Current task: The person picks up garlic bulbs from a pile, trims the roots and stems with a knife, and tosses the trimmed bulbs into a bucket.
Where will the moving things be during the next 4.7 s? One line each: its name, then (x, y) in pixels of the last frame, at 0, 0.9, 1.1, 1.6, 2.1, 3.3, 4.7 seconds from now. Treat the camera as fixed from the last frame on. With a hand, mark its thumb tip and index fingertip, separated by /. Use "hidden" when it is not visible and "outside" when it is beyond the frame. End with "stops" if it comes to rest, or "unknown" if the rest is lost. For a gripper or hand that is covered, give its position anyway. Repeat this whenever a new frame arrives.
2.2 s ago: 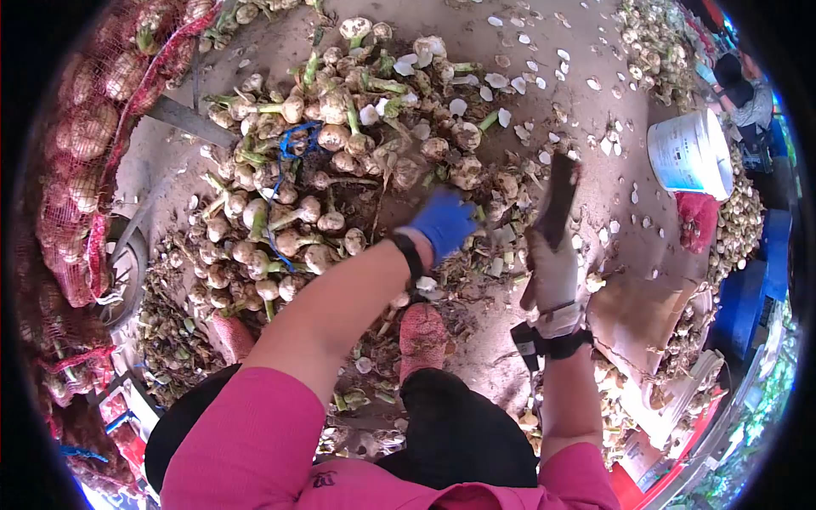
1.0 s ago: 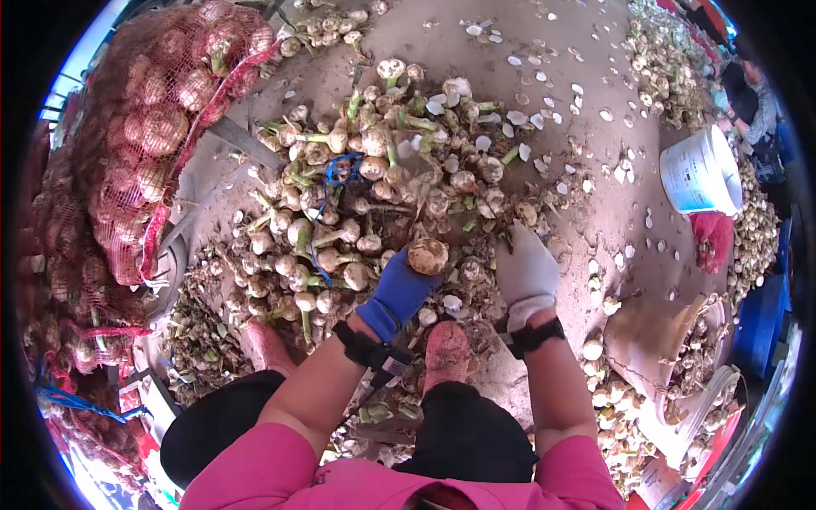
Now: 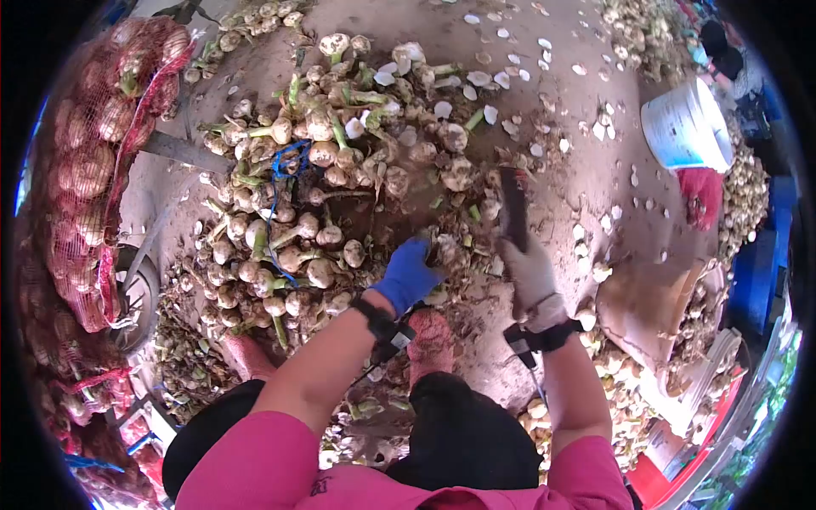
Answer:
broad-bladed knife: (514, 207) (459, 239) (437, 239) (478, 257) (476, 216) (430, 258) (432, 213)
garlic bulb: (444, 250) (422, 252) (423, 279) hidden hidden hidden hidden
garlic bulb: hidden hidden hidden hidden (388, 306) (406, 262) hidden
left hand: (443, 271)/(433, 249) (442, 284)/(421, 237) (446, 300)/(426, 257) (399, 254)/(393, 242) (390, 317)/(388, 288) (418, 279)/(400, 243) (420, 265)/(402, 222)
right hand: (501, 244)/(503, 234) (464, 259)/(463, 252) (432, 281)/(417, 270) (480, 275)/(482, 266) (472, 252)/(473, 252) (430, 279)/(427, 277) (441, 239)/(446, 225)

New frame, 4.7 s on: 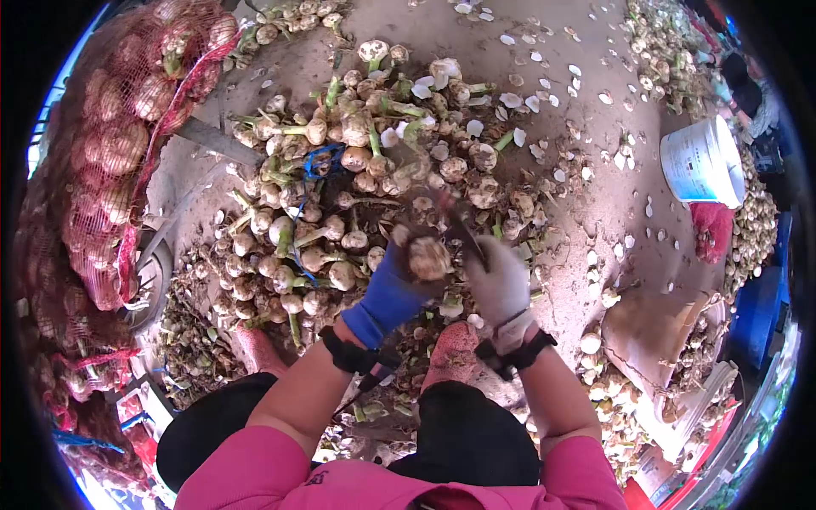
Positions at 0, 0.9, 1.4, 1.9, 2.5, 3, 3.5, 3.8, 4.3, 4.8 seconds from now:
broad-bladed knife: (462, 229) (483, 216) (621, 226) (519, 239) (470, 231) (514, 221) (537, 203) (570, 180) (487, 225) (544, 225)
garlic bulb: hidden hidden hidden (419, 236) (464, 277) (417, 244) (412, 262) hidden hidden hidden
garlic bulb: hidden hidden hidden hidden (419, 225) (419, 225) (419, 225) (419, 225) (416, 253) (418, 262)
left hand: (447, 278)/(434, 236) (454, 284)/(437, 244) (510, 322)/(517, 287) (441, 249)/(439, 231) (463, 296)/(475, 260) (436, 268)/(426, 239) (411, 264)/(416, 250) (477, 269)/(502, 246) (446, 265)/(430, 236) (445, 273)/(430, 243)
right hand: (469, 255)/(473, 242) (469, 249)/(462, 250) (606, 252)/(605, 242) (513, 275)/(513, 268) (485, 251)/(454, 267) (504, 234)/(507, 222) (529, 229)/(535, 225) (559, 226)/(555, 217) (496, 237)/(501, 229) (542, 232)/(542, 226)

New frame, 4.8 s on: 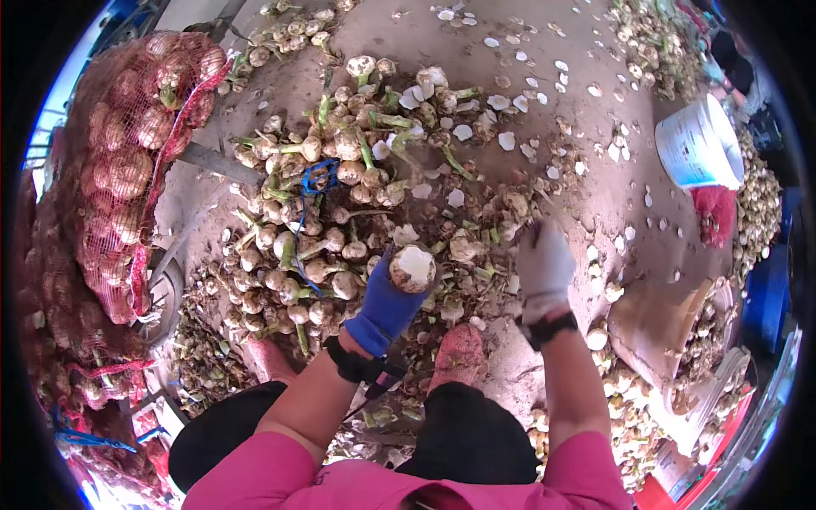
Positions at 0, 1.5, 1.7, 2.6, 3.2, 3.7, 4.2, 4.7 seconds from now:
broad-bladed knife: (534, 223) (465, 225) (456, 245) (486, 224) (442, 273) (626, 200) (474, 225) (393, 290)
garlic bulb: (467, 245) (438, 269) (434, 273) (448, 258) hidden hidden hidden hidden
garlic bulb: (514, 205) (514, 205) (514, 205) (514, 205) (514, 205) (488, 236) (451, 279) (422, 257)
left hand: (437, 276)/(421, 248) (446, 299)/(434, 251) (451, 297)/(437, 247) (460, 286)/(451, 246) (445, 277)/(445, 248) (532, 225)/(537, 209) (461, 302)/(449, 251) (429, 276)/(429, 262)
right hand: (532, 230)/(533, 224) (457, 257)/(450, 259) (474, 261)/(477, 246) (468, 256)/(466, 255) (477, 279)/(480, 271) (602, 230)/(600, 231) (467, 263)/(463, 260) (454, 292)/(453, 281)

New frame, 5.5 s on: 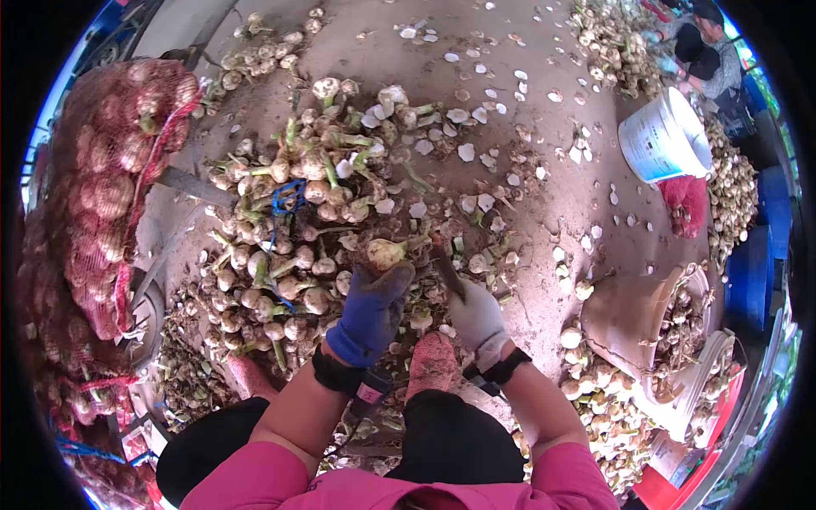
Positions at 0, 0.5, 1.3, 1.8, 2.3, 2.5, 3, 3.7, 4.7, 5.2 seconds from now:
broad-bladed knife: (446, 270) (548, 249) (471, 174) (714, 312) (403, 497) (543, 406) hidden hidden hidden (676, 405)
garlic bulb: (479, 264) (477, 263) (352, 277) (337, 328) (302, 478) outside outside outside hidden hidden
left hand: (406, 269)/(400, 241) (482, 267)/(480, 255) (342, 259)/(363, 252) (395, 344)/(395, 329) outside outside/(340, 504) outside outside (111, 478)/(105, 458) (154, 408)/(152, 375)
right hand: (455, 290)/(455, 284) (535, 280)/(530, 280) (459, 201)/(474, 192) (700, 338)/(707, 334) outside/(460, 494) (470, 466)/(454, 441) outside outside outside (623, 453)/(620, 428)

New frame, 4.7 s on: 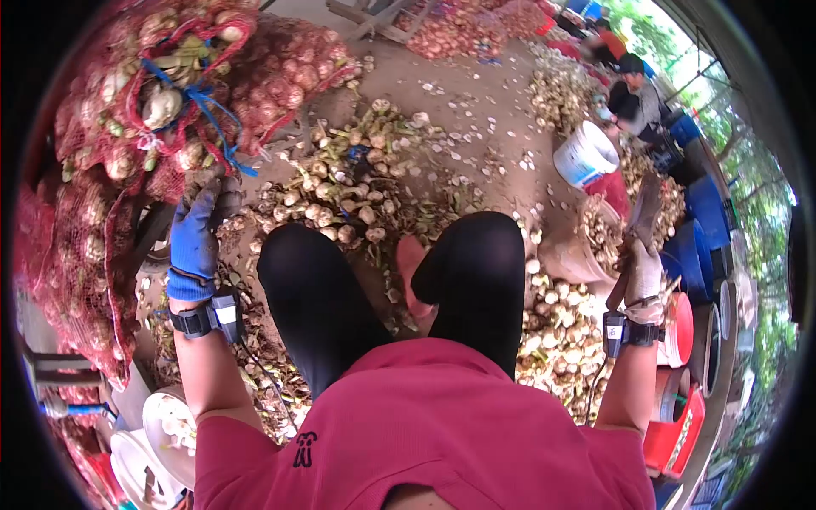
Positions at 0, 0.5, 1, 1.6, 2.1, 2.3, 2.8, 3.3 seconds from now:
broad-bladed knife: (645, 208) (560, 146) (438, 162) (434, 155) (402, 156) (370, 177) (412, 179) (418, 188)
garlic bulb: hidden hidden hidden (359, 206) (376, 171) (374, 196) (403, 186) (393, 187)
left hand: (209, 187)/(222, 170) (330, 152)/(331, 144) (376, 208)/(362, 205) (379, 219)/(363, 202) (393, 173)/(385, 167) (389, 207)/(389, 201) (417, 193)/(407, 184) (389, 192)/(385, 193)
right hand: (632, 238)/(627, 234) (558, 175)/(552, 171) (446, 176)/(444, 180) (441, 170)/(441, 173) (417, 162)/(416, 160) (399, 182)/(397, 172) (418, 193)/(412, 196) (434, 193)/(434, 194)

